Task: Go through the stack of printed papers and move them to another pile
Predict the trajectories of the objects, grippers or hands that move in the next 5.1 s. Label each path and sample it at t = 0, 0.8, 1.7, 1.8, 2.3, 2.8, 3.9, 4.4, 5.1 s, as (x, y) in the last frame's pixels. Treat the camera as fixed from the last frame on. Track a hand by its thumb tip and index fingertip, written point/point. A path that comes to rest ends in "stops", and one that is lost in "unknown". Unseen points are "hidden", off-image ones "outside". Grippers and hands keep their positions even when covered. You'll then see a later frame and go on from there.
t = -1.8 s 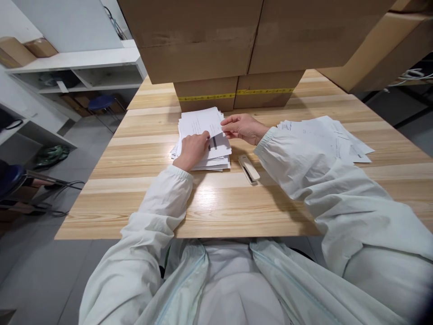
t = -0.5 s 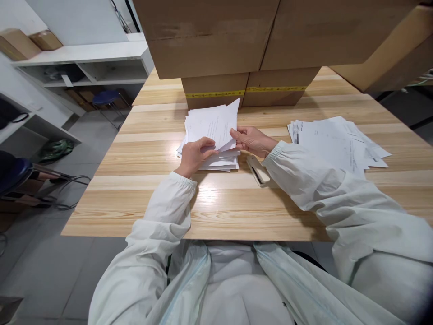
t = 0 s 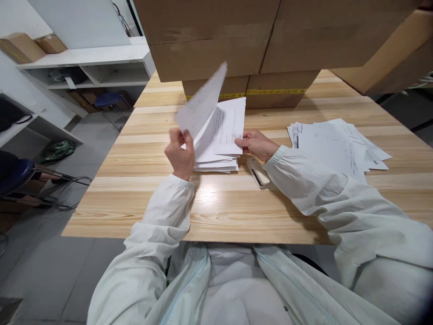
white sheets with printed text lines: (215, 122) (224, 130) (238, 201) (241, 204) (259, 214) (257, 217) (302, 234) (299, 270) (298, 230)
left hand: (186, 132)/(187, 136) (217, 158)/(222, 163) (225, 212)/(218, 191) (223, 213)/(218, 194) (221, 207)/(216, 205) (226, 207)/(216, 204) (251, 204)/(243, 207) (253, 228)/(231, 195) (272, 217)/(251, 188)

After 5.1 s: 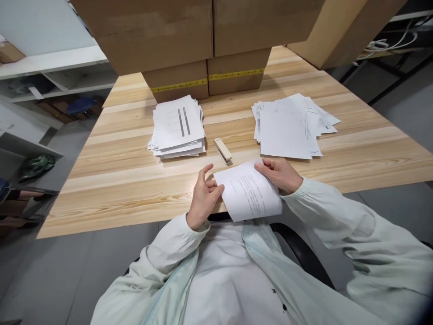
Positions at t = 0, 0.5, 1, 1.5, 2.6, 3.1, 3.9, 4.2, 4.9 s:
white sheets with printed text lines: (248, 190) (260, 182) (259, 182) (257, 184) (264, 186) (316, 98) (268, 123) stops
left hand: (229, 186)/(215, 166) (246, 189)/(245, 179) (244, 189)/(245, 179) (242, 189)/(243, 178) (243, 235)/(262, 206) (208, 167)/(214, 147) (180, 142)/(179, 138) (165, 134)/(167, 134) (170, 139)/(177, 135)

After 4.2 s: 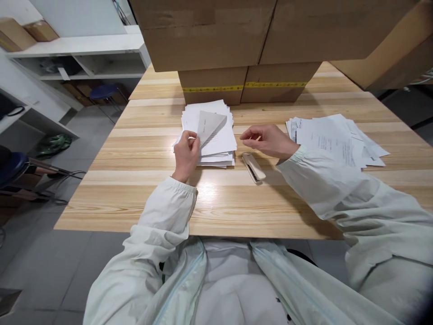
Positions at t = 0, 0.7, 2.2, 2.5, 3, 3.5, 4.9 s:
white sheets with two dark bars: (209, 128) (212, 132) (253, 182) (248, 189) (249, 194) (286, 240) (294, 217)
left hand: (196, 140)/(198, 139) (199, 145)/(207, 141) (218, 185)/(214, 172) (222, 188)/(219, 182) (221, 190)/(220, 184) (260, 224)/(238, 191) (272, 218)/(273, 200)
right hand: (240, 142)/(241, 142) (233, 141)/(230, 143) (263, 191)/(300, 151) (257, 193)/(264, 181) (258, 191)/(258, 186) (301, 226)/(295, 209) (245, 147)/(242, 154)

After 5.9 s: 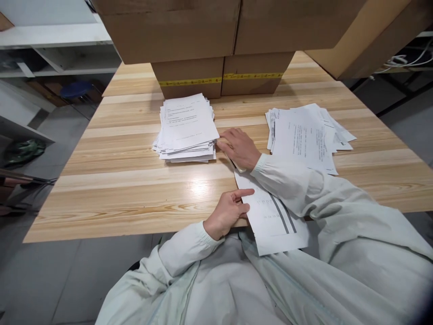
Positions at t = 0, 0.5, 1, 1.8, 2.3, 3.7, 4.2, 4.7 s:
white sheets with two dark bars: (272, 210) (288, 200) (305, 139) (297, 142) stops
white sheets with heading and paragraphs: (189, 122) (189, 122) (189, 122) (190, 120) (190, 116) (190, 114) (185, 112) (186, 112)
left hand: (252, 209)/(255, 192) (244, 227)/(283, 225) (190, 146)/(195, 140) (191, 145)/(192, 139) (189, 111)/(191, 128) (185, 129)/(187, 122) (190, 115)/(192, 127) (191, 116)/(191, 127)
right hand: (219, 142)/(217, 140) (292, 222)/(283, 209) (310, 142)/(315, 138) (210, 127)/(213, 133) (193, 118)/(192, 122) (194, 121)/(194, 123) (193, 134)/(192, 124) (193, 134)/(192, 124)

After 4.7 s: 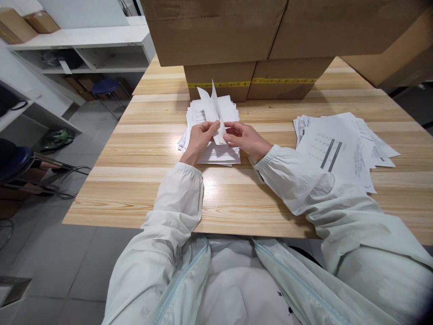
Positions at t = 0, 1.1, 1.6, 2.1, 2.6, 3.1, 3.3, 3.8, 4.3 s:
white sheets with heading and paragraphs: (214, 114) (221, 109) (263, 178) (277, 206) (306, 224) (308, 217) (309, 215) (291, 221) (212, 198)
left hand: (222, 119)/(220, 130) (205, 112)/(188, 99) (236, 179)/(231, 177) (253, 203)/(247, 192) (294, 235)/(290, 217) (298, 228)/(292, 210) (293, 227)/(282, 200) (255, 216)/(260, 213) (235, 197)/(224, 194)
right hand: (221, 137)/(220, 126) (232, 124)/(230, 119) (266, 195)/(261, 186) (288, 201)/(280, 194) (314, 199)/(308, 183) (313, 194)/(307, 176) (315, 198)/(312, 183) (293, 224)/(290, 211) (223, 217)/(224, 178)

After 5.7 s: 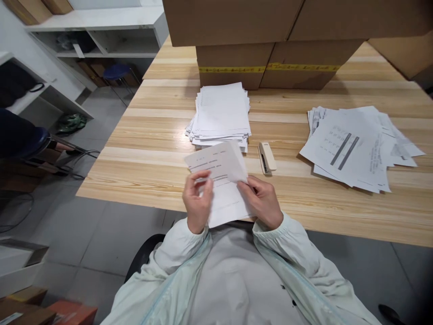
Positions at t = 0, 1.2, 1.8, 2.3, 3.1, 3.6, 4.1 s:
white sheets with heading and paragraphs: (222, 181) (232, 182) (247, 184) (257, 182) (247, 176) (275, 191) (303, 213)
left hand: (213, 178)/(206, 173) (215, 172)/(221, 169) (220, 172)/(233, 170) (225, 185)/(238, 183) (236, 173)/(230, 166) (254, 189)/(241, 164) (282, 212)/(285, 198)

